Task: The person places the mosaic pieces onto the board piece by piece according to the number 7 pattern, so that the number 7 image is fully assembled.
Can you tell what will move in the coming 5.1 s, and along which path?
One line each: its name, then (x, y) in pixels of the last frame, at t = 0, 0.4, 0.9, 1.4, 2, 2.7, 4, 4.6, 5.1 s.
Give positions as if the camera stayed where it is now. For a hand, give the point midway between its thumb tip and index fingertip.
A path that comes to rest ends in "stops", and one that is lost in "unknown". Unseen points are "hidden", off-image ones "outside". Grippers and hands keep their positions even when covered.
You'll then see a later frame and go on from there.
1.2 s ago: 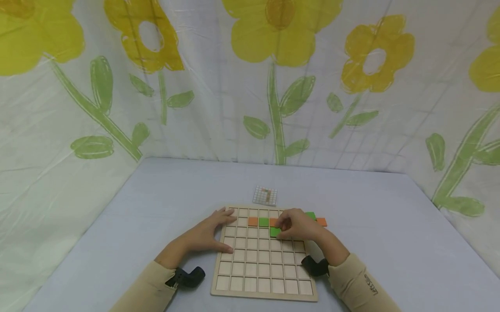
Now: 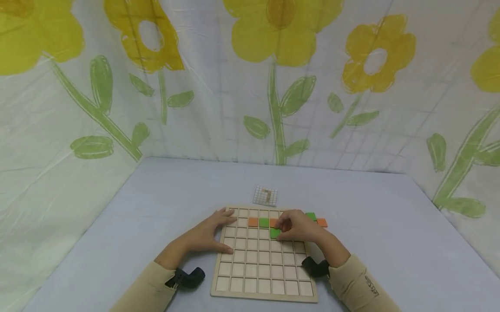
orange square mosaic tile: (322, 223) hidden hidden hidden (322, 222) (322, 222) (311, 224) (299, 227) (286, 231)
right hand: (273, 235) (277, 232) (296, 225) (312, 219) (319, 222) (319, 224) (309, 225) (296, 228) (282, 234)

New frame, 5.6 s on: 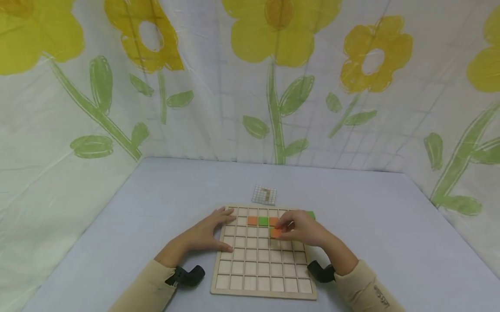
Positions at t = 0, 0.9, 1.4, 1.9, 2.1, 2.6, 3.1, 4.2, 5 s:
orange square mosaic tile: (276, 233) (274, 242) stops
right hand: (273, 235) (272, 245) (272, 245) (271, 245) (273, 238) (292, 217) (303, 211) (308, 215) (308, 217)

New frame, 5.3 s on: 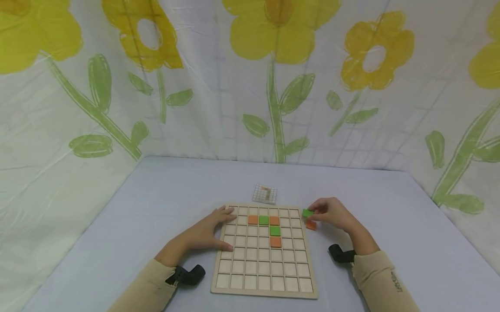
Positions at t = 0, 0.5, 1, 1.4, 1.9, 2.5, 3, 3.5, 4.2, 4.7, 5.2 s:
green square mosaic tile: (307, 213) (300, 219) (292, 225) (283, 233) (278, 244) (275, 251) stops
right hand: (306, 216) (298, 220) (289, 227) (281, 235) (275, 246) (272, 254) (272, 256) (272, 257) (294, 233) (305, 225) (312, 224)

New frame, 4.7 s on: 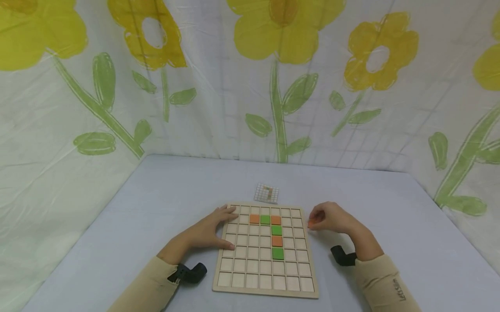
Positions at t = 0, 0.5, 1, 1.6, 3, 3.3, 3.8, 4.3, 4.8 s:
orange square mosaic tile: (312, 224) (313, 224) (313, 224) (312, 224) (293, 248) (289, 252) (281, 262) (279, 265) hidden
right hand: (307, 225) (314, 224) (312, 226) (311, 227) (292, 251) (288, 256) (282, 265) (277, 269) unknown

